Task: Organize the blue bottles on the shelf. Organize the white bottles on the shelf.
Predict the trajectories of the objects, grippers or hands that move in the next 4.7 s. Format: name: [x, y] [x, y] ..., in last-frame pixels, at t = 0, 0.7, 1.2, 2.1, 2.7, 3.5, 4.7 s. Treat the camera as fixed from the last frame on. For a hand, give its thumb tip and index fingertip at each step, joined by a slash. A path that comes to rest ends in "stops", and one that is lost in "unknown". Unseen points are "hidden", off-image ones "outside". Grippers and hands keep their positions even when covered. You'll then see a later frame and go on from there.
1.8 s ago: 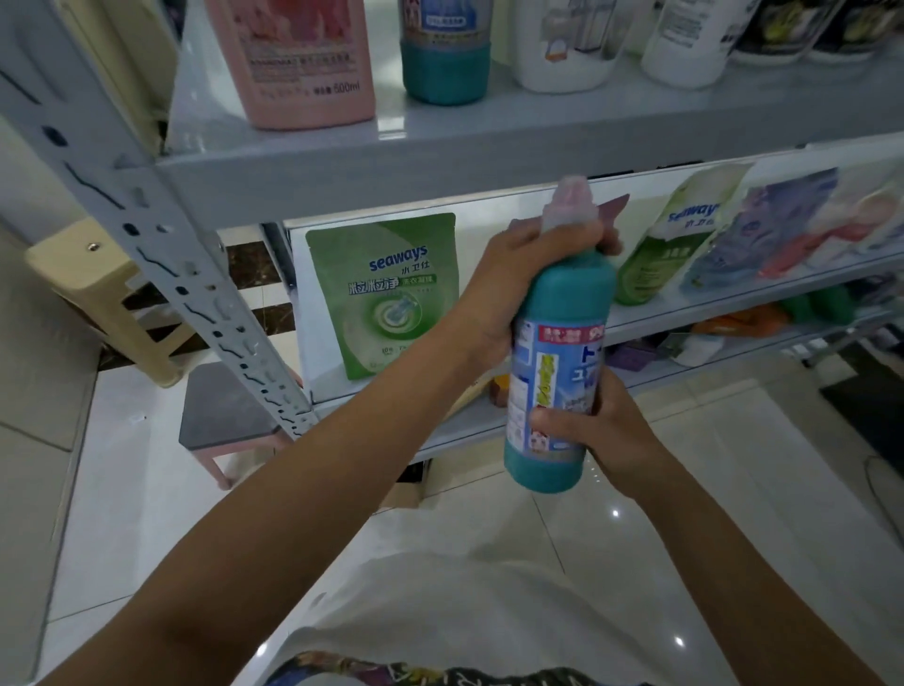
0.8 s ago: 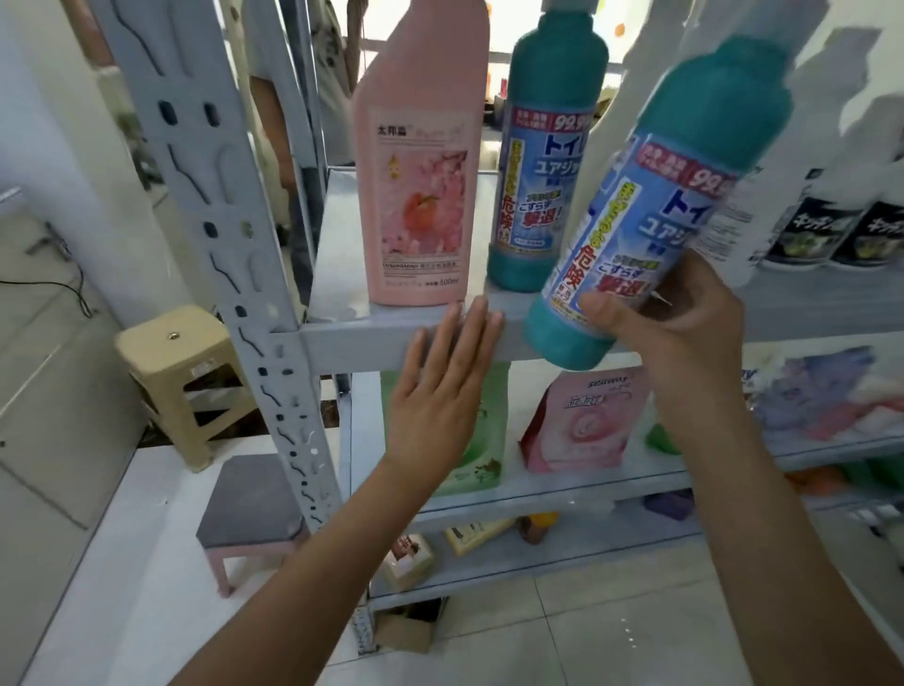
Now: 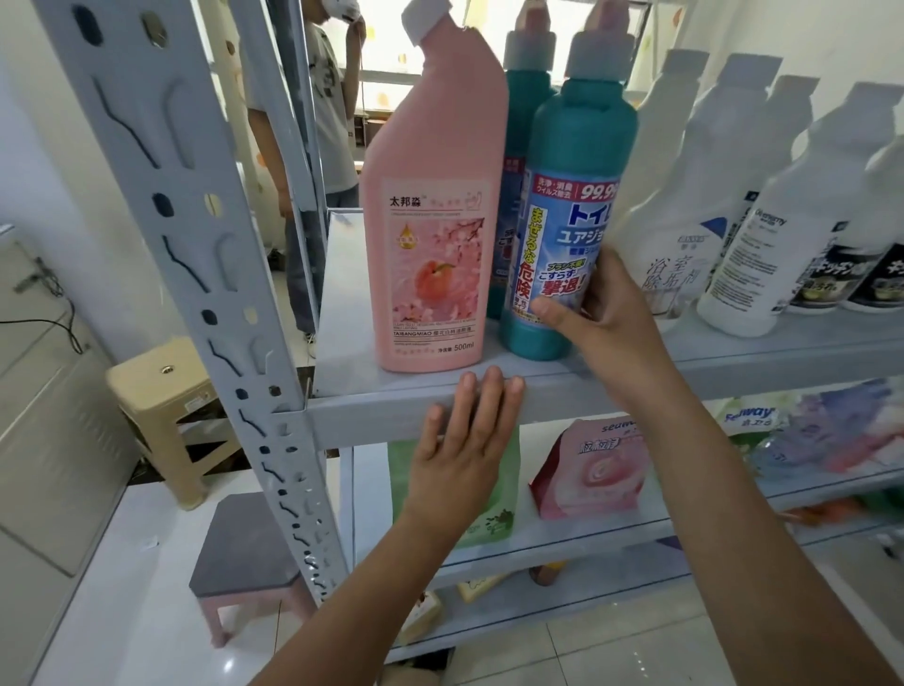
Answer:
teal toilet cleaner bottle with pink cap: [568, 205] [529, 199] stops
white bathroom descaler bottle: [692, 212] [692, 212] [686, 240] [746, 633] [667, 609] [638, 585] [692, 577]
left hand: [479, 422]/[512, 379] [503, 427]/[526, 365] [576, 422]/[569, 361] [704, 539]/[673, 539] [569, 493]/[564, 514] [583, 465]/[578, 481] [612, 443]/[611, 470]
right hand: [525, 303]/[556, 247] [685, 307]/[730, 272] [642, 315]/[676, 271] outside/[690, 663] [728, 642]/[626, 607] [624, 649]/[614, 563] [692, 622]/[640, 556]

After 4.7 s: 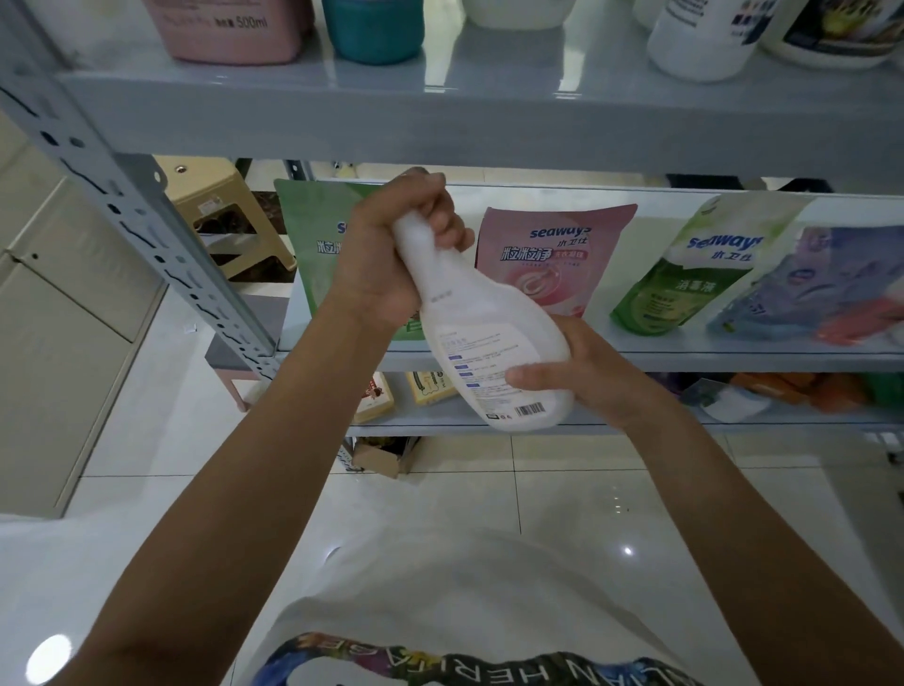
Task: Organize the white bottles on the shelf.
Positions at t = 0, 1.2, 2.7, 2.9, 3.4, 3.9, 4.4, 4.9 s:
white bathroom descaler bottle: [480, 332] [525, 159] outside outside outside outside outside outside
white bathroom descaler bottle: [517, 11] [517, 11] [517, 11] outside outside outside outside [645, 203]
left hand: [447, 190]/[423, 211] [550, 60]/[526, 46] outside outside outside outside outside outside
right hand: [496, 389]/[483, 335] [477, 291]/[515, 206] outside outside outside outside [619, 72]/outside [602, 284]/[629, 223]

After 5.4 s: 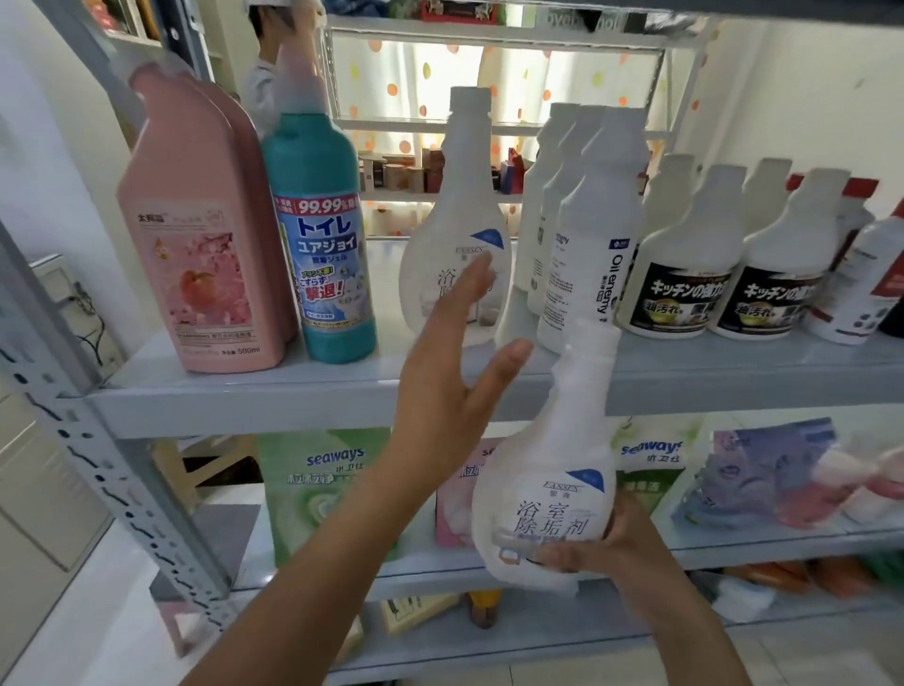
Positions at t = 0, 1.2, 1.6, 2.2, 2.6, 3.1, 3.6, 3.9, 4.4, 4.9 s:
white bathroom descaler bottle: [548, 474] [419, 552] [429, 561] [421, 521] [441, 521] [481, 499] [480, 515] [482, 519] [446, 540] [433, 539]
left hand: [524, 327]/[487, 260] [472, 440]/[433, 435] [465, 402]/[426, 416] [439, 370]/[426, 385] [438, 402]/[401, 370] [405, 354]/[374, 339] [464, 413]/[477, 352] [465, 419]/[479, 368] [435, 363]/[469, 339] [448, 374]/[445, 293]
right hand: [541, 584]/[529, 504] [463, 647]/[427, 551] [424, 622]/[404, 507] [407, 585]/[455, 507] [426, 581]/[477, 510] [455, 561]/[507, 500] [466, 565]/[510, 515] [458, 577]/[511, 501] [448, 623]/[459, 517] [437, 631]/[443, 523]

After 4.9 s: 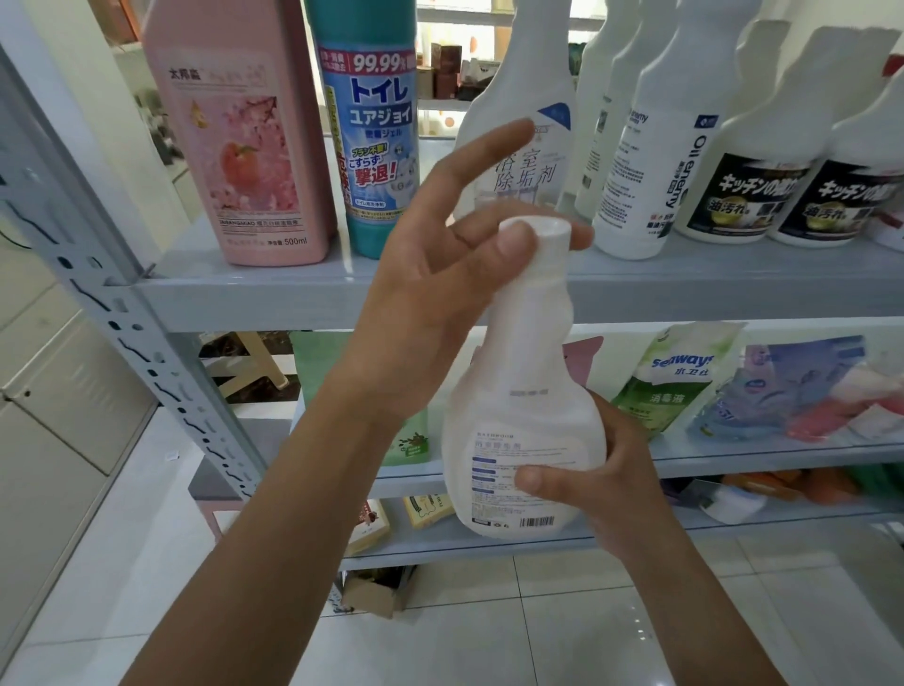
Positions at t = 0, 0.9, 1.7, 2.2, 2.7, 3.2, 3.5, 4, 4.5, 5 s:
white bathroom descaler bottle: [524, 410] [523, 400] [570, 294] [587, 188] [531, 111] [531, 93] [511, 227] stops
white Oil enemy bottle: [667, 130] [667, 130] [667, 130] [667, 130] [667, 130] [667, 130] [683, 69] [768, 79] [555, 468] [510, 494]
left hand: [549, 243]/[530, 164] [551, 218]/[574, 209] [585, 325]/[571, 240] [539, 296]/[519, 216] [519, 205]/[484, 154] [515, 191]/[465, 119] [514, 198]/[439, 126] [515, 308]/[476, 274] [582, 388]/[602, 377] [516, 411]/[505, 404]
right hand: [518, 496]/[516, 405] [528, 474]/[497, 400] [540, 439]/[548, 351] [545, 331]/[582, 252] [532, 230]/[568, 152] [609, 227]/[708, 170] [593, 205]/[673, 157] [591, 292]/[662, 222] [520, 557]/[476, 492] [494, 592]/[498, 512]

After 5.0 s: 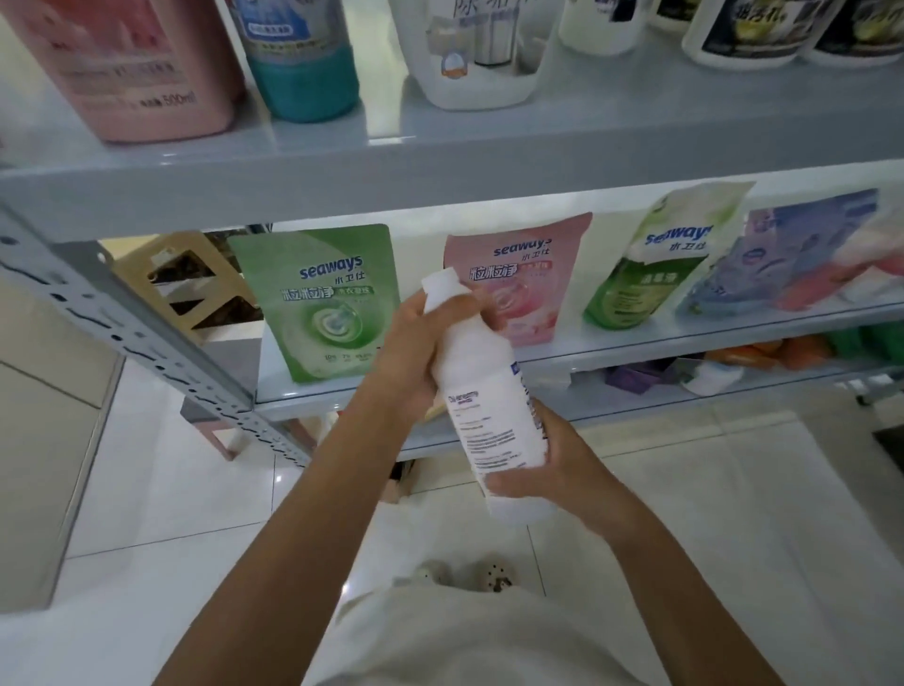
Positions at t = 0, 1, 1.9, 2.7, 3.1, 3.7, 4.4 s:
white Oil enemy bottle: [487, 396] [483, 404] [480, 415] [506, 400] [559, 343] [571, 332] [630, 330]
left hand: [495, 304]/[483, 297] [489, 251]/[482, 258] [541, 237]/[493, 245] [579, 224]/[534, 253] [560, 203]/[601, 153] [608, 248]/[570, 198] [526, 136]/[554, 141]
right hand: [481, 488]/[482, 411] [464, 451]/[487, 372] [504, 448]/[461, 369] [486, 443]/[490, 308] [496, 367]/[578, 276] [499, 372]/[580, 282] [535, 363]/[644, 268]

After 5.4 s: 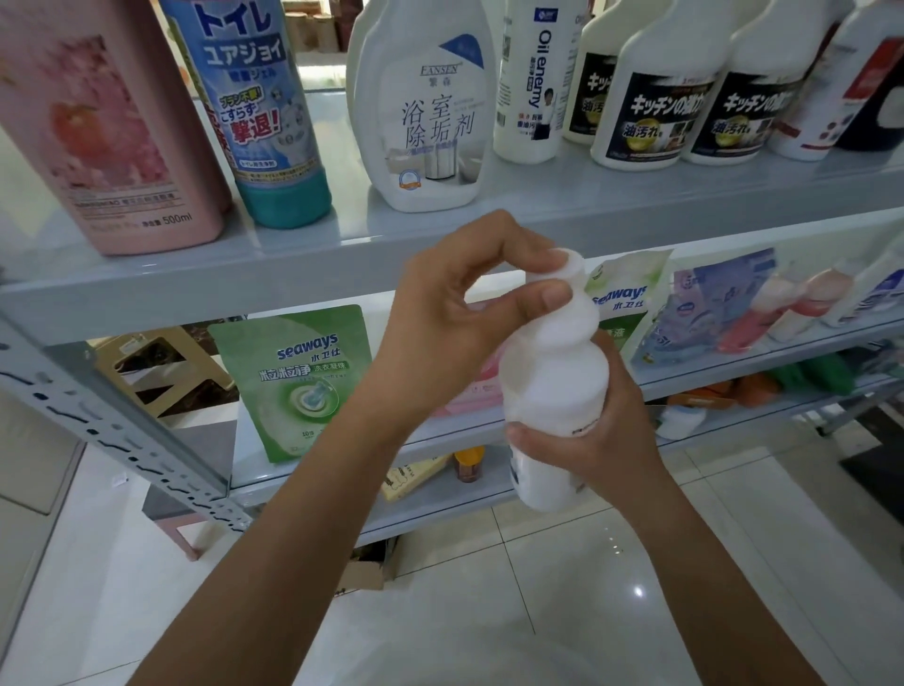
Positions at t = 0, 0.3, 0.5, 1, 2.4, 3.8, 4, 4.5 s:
white Oil enemy bottle: [554, 385] [556, 400] [553, 382] [578, 351] [597, 307] [593, 272] [594, 279] [686, 121]
left hand: [558, 287]/[542, 272] [556, 291]/[559, 269] [559, 278]/[539, 274] [569, 239]/[583, 214] [636, 86]/[668, 78] [658, 13]/[670, 8] [643, 37]/[680, 10] [663, 263]/[640, 168]
right hand: [506, 433]/[546, 336] [522, 458]/[528, 359] [507, 427]/[544, 333] [525, 403]/[575, 301] [585, 375]/[543, 287] [568, 261]/[515, 200] [576, 247]/[522, 194] [705, 156]/[665, 52]

